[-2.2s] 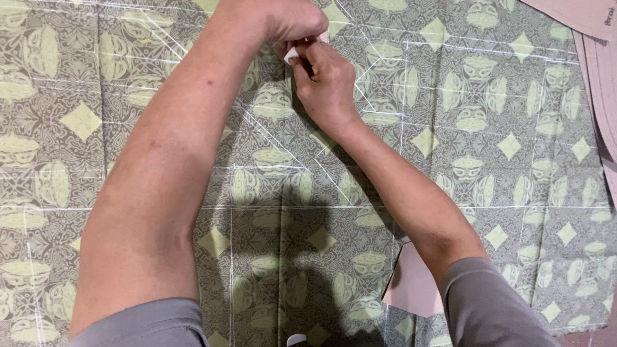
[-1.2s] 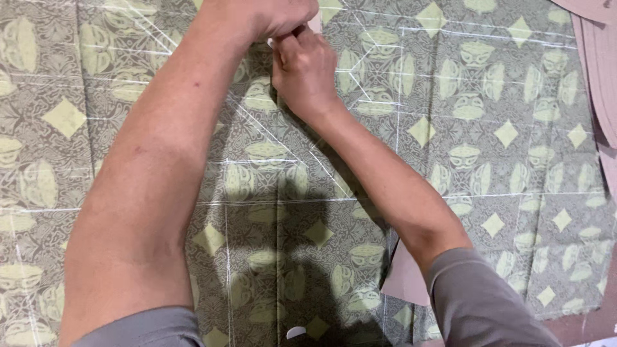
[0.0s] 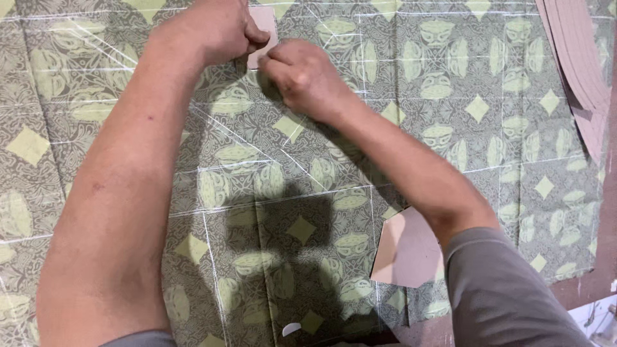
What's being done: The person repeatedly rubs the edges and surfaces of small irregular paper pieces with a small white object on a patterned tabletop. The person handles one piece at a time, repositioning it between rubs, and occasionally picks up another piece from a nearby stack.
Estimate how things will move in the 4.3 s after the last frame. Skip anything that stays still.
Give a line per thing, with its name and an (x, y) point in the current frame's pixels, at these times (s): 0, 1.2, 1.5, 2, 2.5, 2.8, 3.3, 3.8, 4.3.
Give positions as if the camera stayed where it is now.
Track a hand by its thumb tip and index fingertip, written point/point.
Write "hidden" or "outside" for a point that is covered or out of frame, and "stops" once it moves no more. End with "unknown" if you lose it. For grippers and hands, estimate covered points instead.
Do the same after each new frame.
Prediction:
small brown cardboard template: (258, 35) (262, 38) (232, 161) (230, 204) (221, 209) (198, 175) (236, 105) (210, 38) (200, 36)
white tailor's chalk: hidden (410, 203) (410, 203) (411, 203) (412, 204) (362, 205) hidden hidden hidden
left hand: (260, 45)/(266, 36) (254, 45)/(242, 21) (221, 168)/(211, 156) (220, 212)/(208, 193) (209, 211)/(204, 207) (197, 190)/(176, 166) (221, 114)/(214, 109) (141, 59)/(136, 37) (184, 63)/(177, 38)
right hand: (276, 69)/(273, 71) (413, 207)/(419, 202) (413, 206)/(418, 202) (413, 206)/(418, 202) (408, 205)/(416, 206) (360, 205)/(365, 204) (265, 113)/(269, 117) (226, 29)/(239, 42) (229, 25)/(243, 25)

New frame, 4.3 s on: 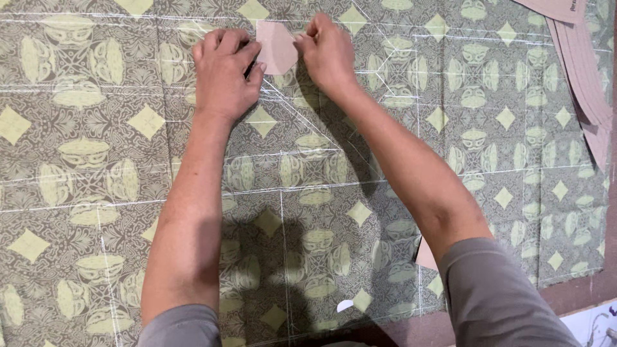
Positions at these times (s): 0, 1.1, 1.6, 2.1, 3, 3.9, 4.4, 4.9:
small brown cardboard template: (276, 47) (278, 47) (279, 46) (277, 46) (274, 49) (276, 50) (277, 65) (270, 43)
white tailor's chalk: hidden hidden hidden hidden (349, 61) (340, 92) (365, 147) (353, 111)
left hand: (262, 69)/(259, 48) (239, 59)/(249, 38) (263, 67)/(265, 47) (263, 68)/(265, 50) (259, 68)/(261, 50) (266, 70)/(263, 51) (275, 57)/(282, 33) (263, 51)/(246, 27)
right hand: (299, 39)/(311, 40) (314, 91)/(301, 56) (315, 89)/(300, 56) (313, 91)/(300, 56) (349, 63)/(343, 48) (341, 96)/(340, 92) (363, 148)/(363, 145) (349, 112)/(352, 109)

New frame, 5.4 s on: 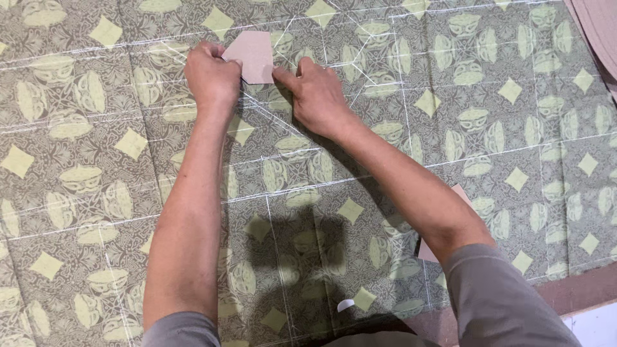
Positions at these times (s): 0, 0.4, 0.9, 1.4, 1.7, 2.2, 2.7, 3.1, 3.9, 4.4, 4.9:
white tailor's chalk: hidden hidden hidden hidden (304, 65) (284, 25) (276, 36) (272, 28) (283, 27) (242, 30) hidden
left hand: (235, 62)/(223, 53) (214, 55)/(206, 42) (255, 83)/(244, 62) (251, 81)/(248, 59) (250, 81)/(252, 59) (250, 79)/(252, 60) (252, 78)/(252, 59) (252, 78)/(252, 58) (252, 80)/(251, 58) (255, 84)/(252, 60) (260, 92)/(257, 75)
right hand: (292, 86)/(276, 69) (297, 88)/(275, 65) (297, 93)/(274, 66) (295, 94)/(272, 63) (306, 70)/(297, 58) (288, 31)/(292, 29) (279, 31)/(279, 27) (274, 23)/(274, 24) (285, 30)/(283, 21) (255, 29)/(243, 24) (240, 57)/(235, 52)

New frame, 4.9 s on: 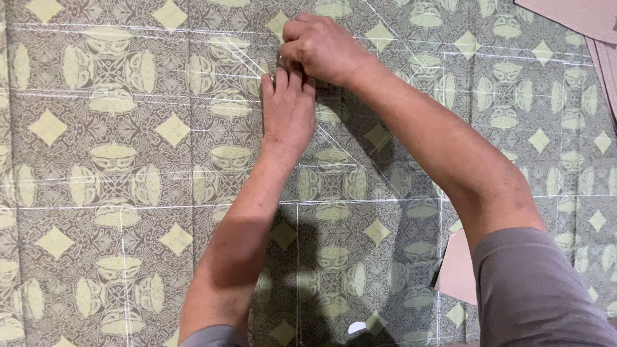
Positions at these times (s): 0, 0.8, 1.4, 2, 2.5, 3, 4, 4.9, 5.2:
small brown cardboard template: (297, 67) (312, 63) (316, 61) (323, 62) (317, 65) (311, 79) (316, 67) (312, 64) (336, 141)
white tailor's chalk: hidden hidden (385, 83) (302, 86) (284, 74) (325, 99) hidden (441, 258) (417, 252)
left hand: (304, 97)/(303, 81) (302, 87)/(306, 80) (305, 75)/(311, 70) (308, 74)/(316, 67) (329, 49)/(318, 62) (322, 56)/(318, 65) (313, 75)/(320, 66) (305, 65)/(298, 50) (325, 148)/(325, 132)
right hand: (291, 61)/(288, 55) (436, 22)/(437, 23) (394, 90)/(396, 93) (308, 89)/(307, 84) (295, 82)/(295, 84) (337, 99)/(330, 97) (373, 104)/(364, 96) (444, 263)/(445, 261) (420, 249)/(415, 248)

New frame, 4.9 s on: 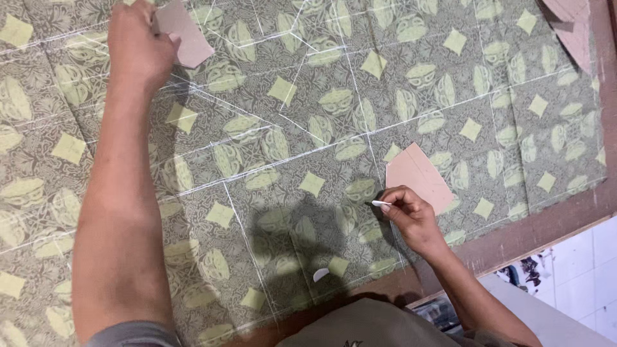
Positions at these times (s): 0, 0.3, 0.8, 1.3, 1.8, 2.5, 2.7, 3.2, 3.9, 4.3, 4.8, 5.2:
small brown cardboard template: (183, 35) (231, 113) (273, 124) (277, 101) (267, 74) (264, 69) (263, 69) (264, 69) (268, 78) stops
white tailor's chalk: (381, 203) (351, 204) hidden hidden hidden hidden hidden (374, 88) (374, 97) (383, 104) (383, 110) (384, 113)
left hand: (174, 38)/(159, 23) (220, 123)/(215, 106) (274, 141)/(266, 138) (266, 131)/(262, 126) (246, 92)/(241, 75) (257, 88)/(249, 69) (255, 88)/(249, 69) (254, 88)/(248, 71) (256, 95)/(254, 81) stops
right hand: (385, 207)/(385, 205) (354, 200)/(348, 200) (304, 137)/(307, 137) (307, 99)/(312, 96) (291, 62)/(292, 59) (289, 62)/(292, 62) (292, 58)/(294, 59) (370, 74)/(368, 70) (372, 91)/(374, 83) (382, 98)/(384, 92) (383, 106)/(384, 96) (385, 108)/(387, 101)

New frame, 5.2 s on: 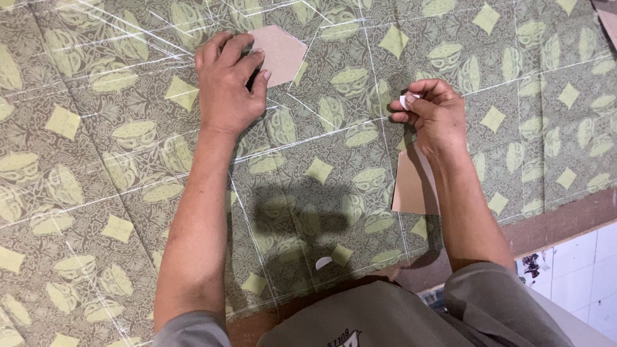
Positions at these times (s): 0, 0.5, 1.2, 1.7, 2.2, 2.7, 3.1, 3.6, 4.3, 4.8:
white tailor's chalk: (408, 100) (405, 103) (389, 109) (374, 93) (277, 28) (256, 18) hidden hidden (280, 23) hidden
left hand: (264, 74)/(261, 58) (264, 74)/(260, 58) (266, 75)/(263, 57) (266, 74)/(262, 56) (265, 72)/(263, 56) (264, 72)/(262, 54) (265, 69)/(263, 53) (267, 71)/(265, 55) (262, 72)/(274, 51) (262, 71)/(275, 50)
right hand: (409, 94)/(412, 87) (406, 97)/(408, 87) (392, 101)/(396, 94) (372, 95)/(371, 83) (290, 28)/(281, 19) (263, 22)/(261, 12) (262, 26)/(260, 18) (301, 27)/(297, 23) (290, 24)/(286, 20) (297, 25)/(294, 23)

